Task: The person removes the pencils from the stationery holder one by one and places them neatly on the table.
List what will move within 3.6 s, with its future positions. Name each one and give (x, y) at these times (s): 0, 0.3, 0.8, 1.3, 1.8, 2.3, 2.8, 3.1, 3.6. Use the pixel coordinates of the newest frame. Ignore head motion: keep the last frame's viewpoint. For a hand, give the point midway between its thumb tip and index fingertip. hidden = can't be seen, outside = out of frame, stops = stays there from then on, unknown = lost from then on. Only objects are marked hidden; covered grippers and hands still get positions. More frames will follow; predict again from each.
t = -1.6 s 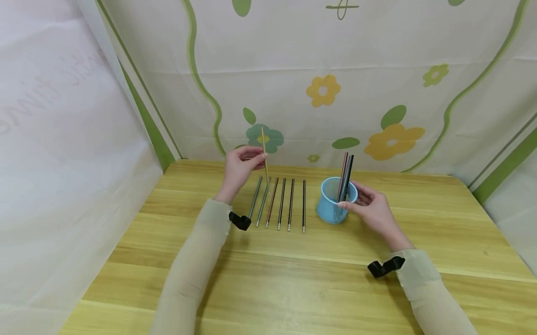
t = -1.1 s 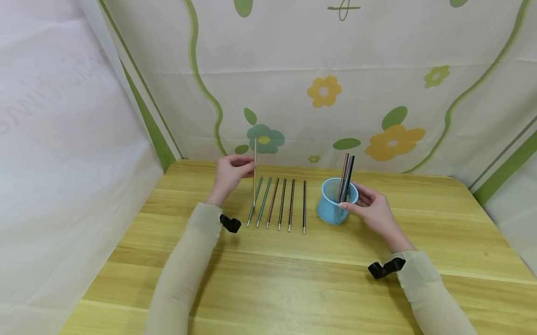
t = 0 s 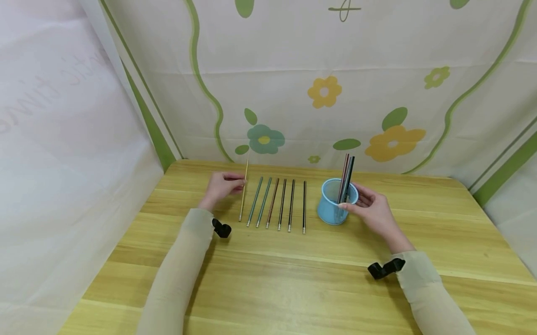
left hand: (244, 180) (246, 185) (248, 188) (248, 189) (248, 190) (248, 189) (247, 181) (257, 174) unknown

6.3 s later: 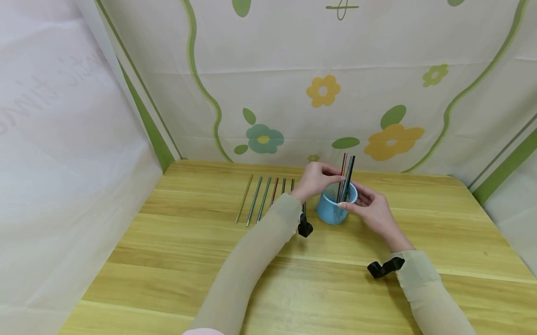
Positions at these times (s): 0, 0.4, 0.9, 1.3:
red striped pencil: (341, 181) (339, 174) (339, 167) (334, 157)
left hand: (346, 176) (344, 167) (344, 158) (338, 147)

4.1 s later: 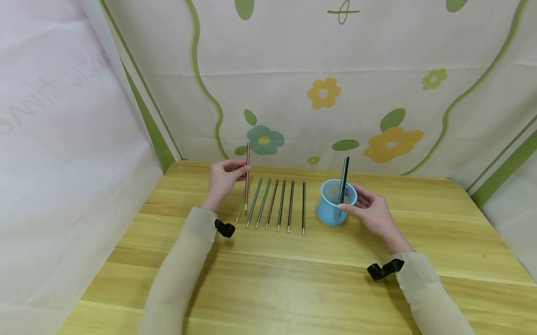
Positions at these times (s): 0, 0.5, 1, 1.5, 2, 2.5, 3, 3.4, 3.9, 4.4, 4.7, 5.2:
red striped pencil: (247, 178) (234, 182) (232, 189) (234, 195) stops
left hand: (248, 165) (235, 170) (234, 178) (237, 184) (238, 188) (239, 189) (237, 186) (241, 176) (265, 170) (299, 172) (317, 171) (336, 174)

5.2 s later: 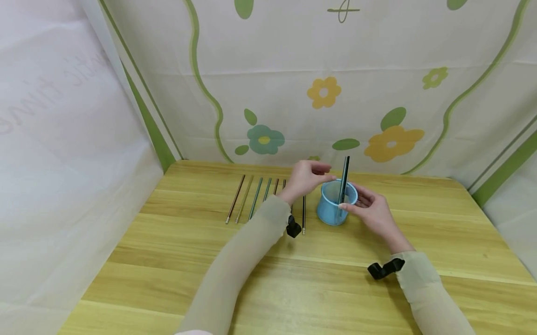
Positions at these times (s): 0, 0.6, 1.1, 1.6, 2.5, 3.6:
teal striped pencil: (342, 185) (342, 185) (342, 185) (342, 184) (336, 176) hidden
left hand: (336, 173) (345, 179) (346, 181) (346, 178) (340, 168) unknown

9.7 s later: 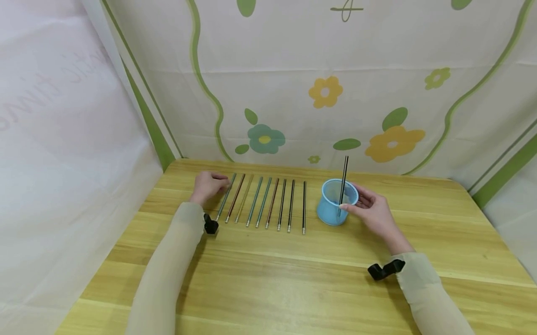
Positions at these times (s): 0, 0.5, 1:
left hand: (228, 181) (245, 169) unknown

